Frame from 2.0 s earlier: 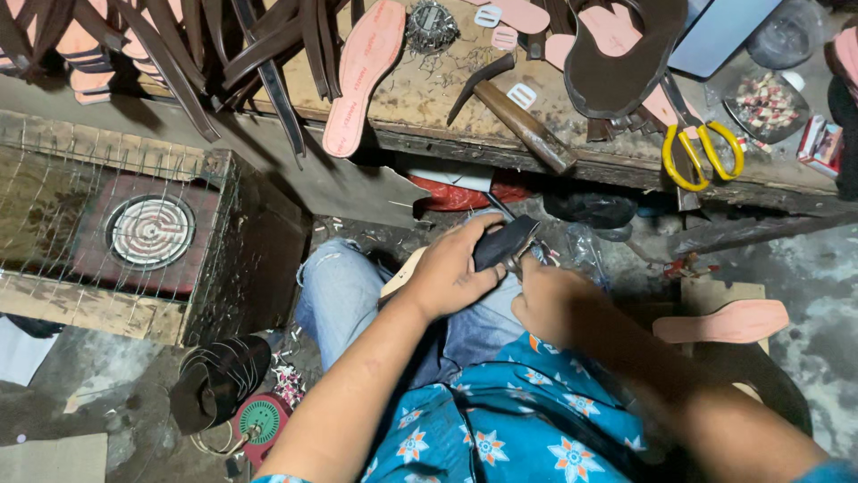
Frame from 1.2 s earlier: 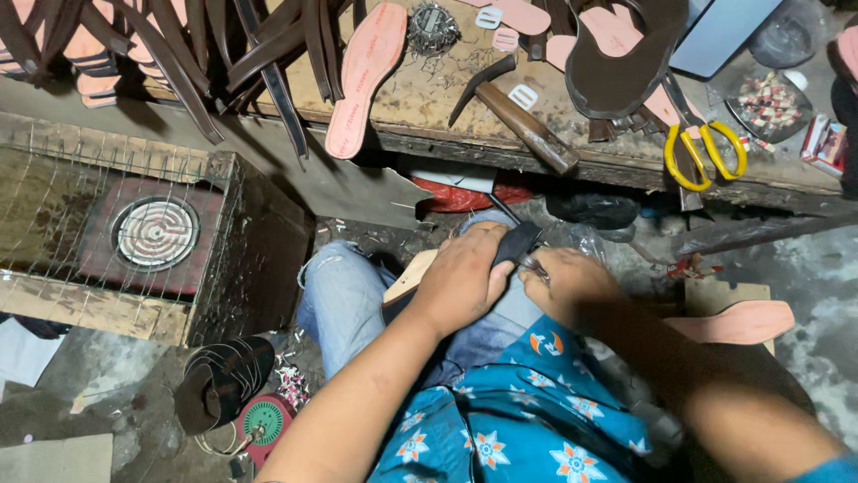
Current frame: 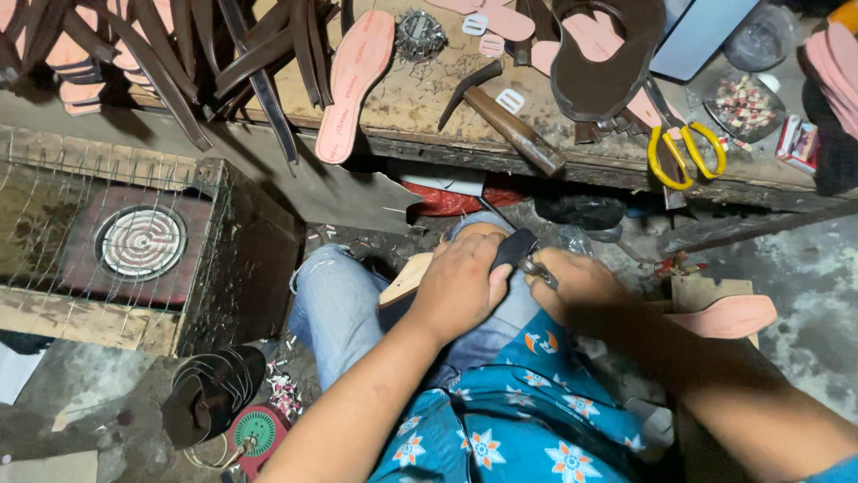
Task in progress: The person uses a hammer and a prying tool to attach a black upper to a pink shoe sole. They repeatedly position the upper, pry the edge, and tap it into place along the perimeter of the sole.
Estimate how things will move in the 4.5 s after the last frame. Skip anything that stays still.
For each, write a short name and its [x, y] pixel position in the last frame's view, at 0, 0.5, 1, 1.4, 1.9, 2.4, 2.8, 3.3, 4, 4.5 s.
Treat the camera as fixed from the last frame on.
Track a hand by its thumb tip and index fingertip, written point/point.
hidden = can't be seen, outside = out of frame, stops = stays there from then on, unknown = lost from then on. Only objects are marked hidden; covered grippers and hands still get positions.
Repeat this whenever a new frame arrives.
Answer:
metal pincers: [547, 279] [538, 274] [542, 271] [546, 289] [540, 279] [545, 279] [529, 277] [548, 286] [528, 278] [544, 295]
left hand: [506, 271]/[499, 238] [503, 272]/[495, 248] [510, 264]/[501, 238] [512, 276]/[509, 253] [515, 264]/[513, 236] [518, 276]/[513, 239] [510, 257]/[509, 238] [519, 279]/[513, 254] [513, 263]/[513, 245] [523, 290]/[517, 260]
right hand: [533, 285]/[536, 270] [525, 296]/[537, 283] [541, 286]/[535, 262] [543, 299]/[552, 286] [538, 297]/[543, 274] [547, 294]/[562, 283] [512, 276]/[528, 268] [548, 304]/[550, 284] [531, 304]/[536, 282] [557, 315]/[560, 297]

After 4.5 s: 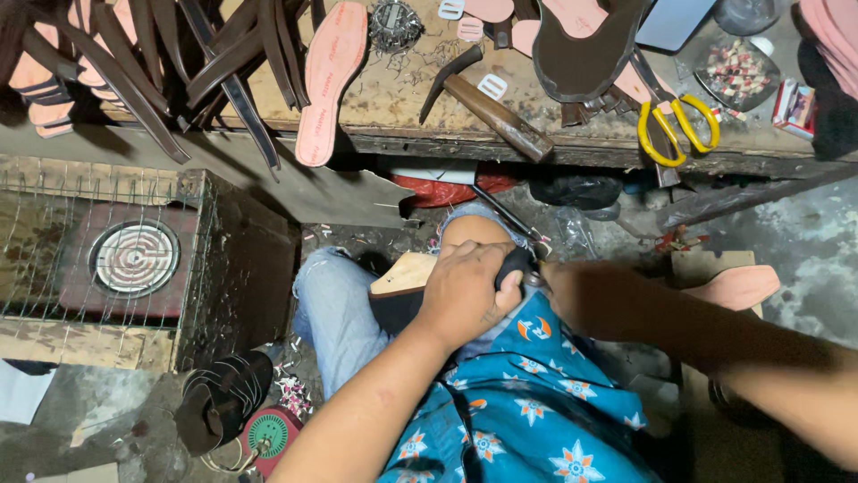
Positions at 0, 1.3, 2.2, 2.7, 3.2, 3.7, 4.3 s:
metal pincers: [540, 283] [514, 270] [507, 274] [520, 288] [509, 288] [546, 352] [546, 352]
wooden-handled hammer: [485, 109] [485, 109] [485, 109] [485, 109] [485, 109] [486, 109] [578, 229]
left hand: [517, 280]/[511, 249] [492, 258]/[500, 239] [486, 254]/[494, 234] [490, 275]/[496, 248] [487, 257]/[492, 242] [488, 268]/[490, 249] [487, 263]/[474, 251]
right hand: [556, 301]/[558, 283] [516, 290]/[522, 273] [502, 290]/[516, 277] [504, 319]/[533, 317] [485, 321]/[502, 323] [496, 160]/[519, 112] [573, 244]/[560, 227]

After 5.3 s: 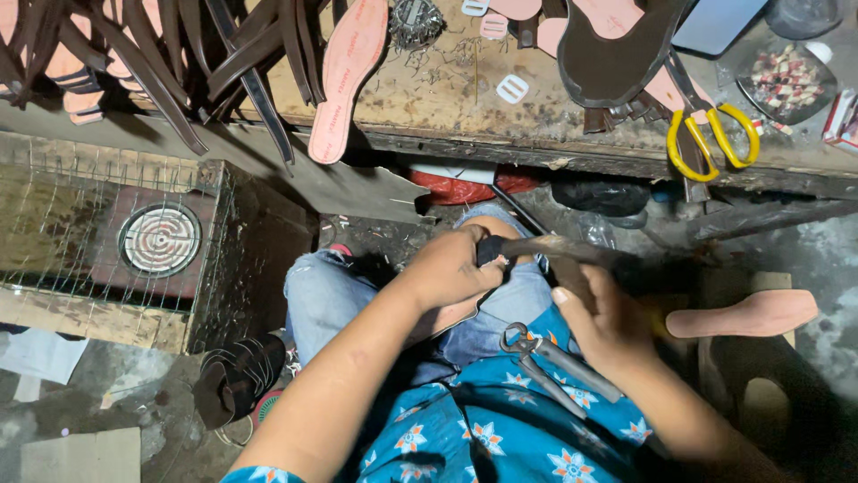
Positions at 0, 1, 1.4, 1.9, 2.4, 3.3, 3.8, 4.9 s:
black shoe with pink sole on wooden last: [453, 290] [456, 291] [456, 289] [455, 288] [452, 283] [409, 279] [436, 275] [412, 235]
wooden-handled hammer: [568, 275] [547, 280] [543, 278] [515, 290] [546, 272] [553, 265] [618, 269] [565, 168]
left hand: [496, 276]/[479, 252] [483, 289]/[467, 255] [480, 280]/[463, 246] [480, 276]/[464, 243] [477, 270]/[470, 245] [418, 296]/[404, 250] [490, 281]/[480, 239] [423, 252]/[402, 214]
right hand: [564, 297]/[575, 274] [545, 310]/[559, 282] [532, 315]/[519, 265] [518, 312]/[530, 290] [548, 270]/[560, 266] [539, 281]/[531, 252] [579, 283]/[588, 266] [573, 189]/[572, 150]

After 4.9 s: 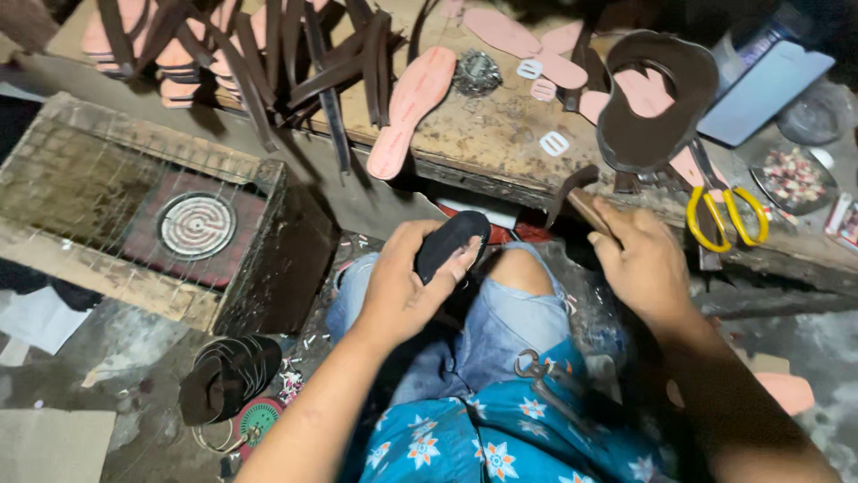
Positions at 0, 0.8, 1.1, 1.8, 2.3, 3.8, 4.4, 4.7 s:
black shoe with pink sole on wooden last: [450, 255] [436, 292] [441, 335] [441, 319] [417, 334] [400, 333] stops
wooden-handled hammer: [597, 219] [596, 188] stops
left hand: [458, 272]/[444, 234] [341, 269]/[382, 215] [400, 292]/[446, 281] [431, 343]/[446, 291] [395, 320]/[390, 253] [358, 281]/[355, 246] [361, 252]/[363, 252] [397, 305]/[376, 254]
right hand: [597, 240]/[600, 206] [492, 322]/[467, 290] [521, 304]/[506, 267] [494, 280]/[490, 257] [453, 280]/[426, 262] [411, 279]/[401, 254] [371, 239]/[381, 239] [379, 268]/[376, 258]

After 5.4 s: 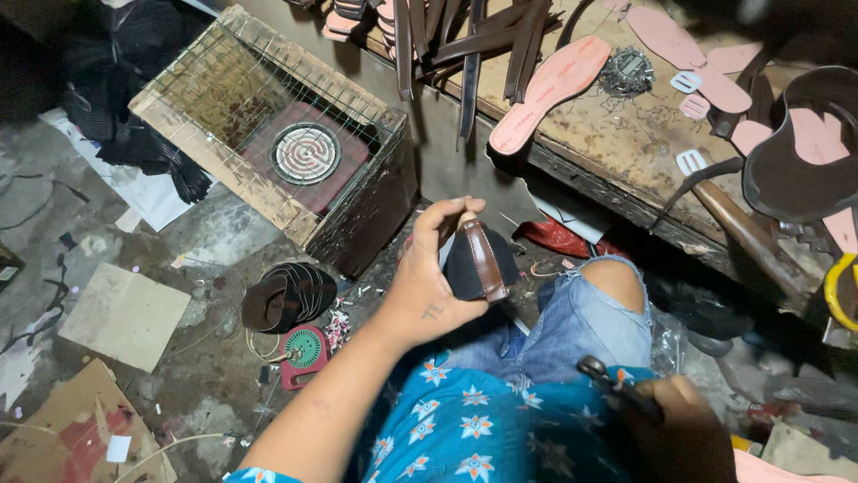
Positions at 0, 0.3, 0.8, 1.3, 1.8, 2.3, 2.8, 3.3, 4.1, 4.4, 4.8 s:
black shoe with pink sole on wooden last: [477, 264] [487, 253] [514, 274] [530, 291] [493, 213] [460, 228] [465, 264] [477, 222] [457, 222] [477, 236] [469, 212]
metal pincers: [619, 390] [575, 343] [568, 353] [586, 363] [525, 265] [508, 295] [543, 333] [524, 275] [514, 290] [530, 285] [505, 250]
left hand: [494, 294]/[461, 200] [494, 281]/[481, 194] [522, 305]/[525, 227] [545, 314]/[547, 247] [502, 237]/[482, 153] [463, 256]/[459, 167] [470, 299]/[491, 217] [476, 256]/[485, 155] [461, 254]/[443, 159] [476, 276]/[470, 176] [478, 243]/[457, 158]
right hand: [607, 403]/[638, 396] [554, 390]/[543, 339] [554, 394]/[540, 345] [581, 396]/[577, 355] [493, 259]/[511, 251] [492, 300]/[490, 300] [534, 336]/[503, 334] [504, 274]/[509, 266] [498, 315]/[482, 266] [517, 307]/[517, 268] [482, 249]/[498, 240]

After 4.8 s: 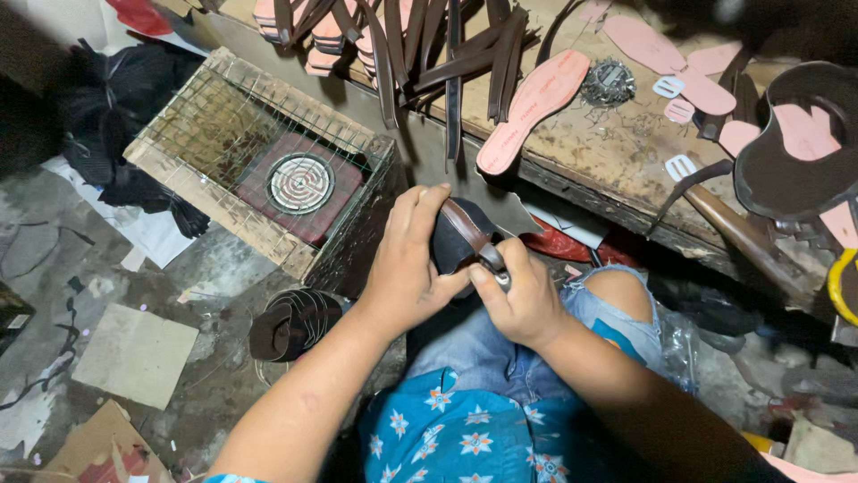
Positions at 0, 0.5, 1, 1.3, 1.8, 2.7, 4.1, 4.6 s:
black shoe with pink sole on wooden last: [460, 237] [516, 220] [547, 255] [537, 258] [582, 272] [549, 290] [531, 331] [506, 318]
metal pincers: [499, 272] [547, 285] [589, 339] [601, 350] [576, 374] [619, 372] [611, 429] [611, 429]
left hand: [472, 267]/[443, 186] [521, 254]/[532, 171] [543, 285]/[572, 224] [527, 289]/[561, 225] [607, 293]/[629, 252] [594, 328]/[634, 288] [568, 284]/[566, 239] [502, 263]/[527, 238]
right hand: [477, 271]/[493, 260] [540, 291]/[525, 269] [581, 331]/[546, 308] [575, 331]/[551, 314] [574, 351]/[552, 329] [609, 360]/[594, 346] [593, 289]/[597, 283] [563, 321]/[551, 297]

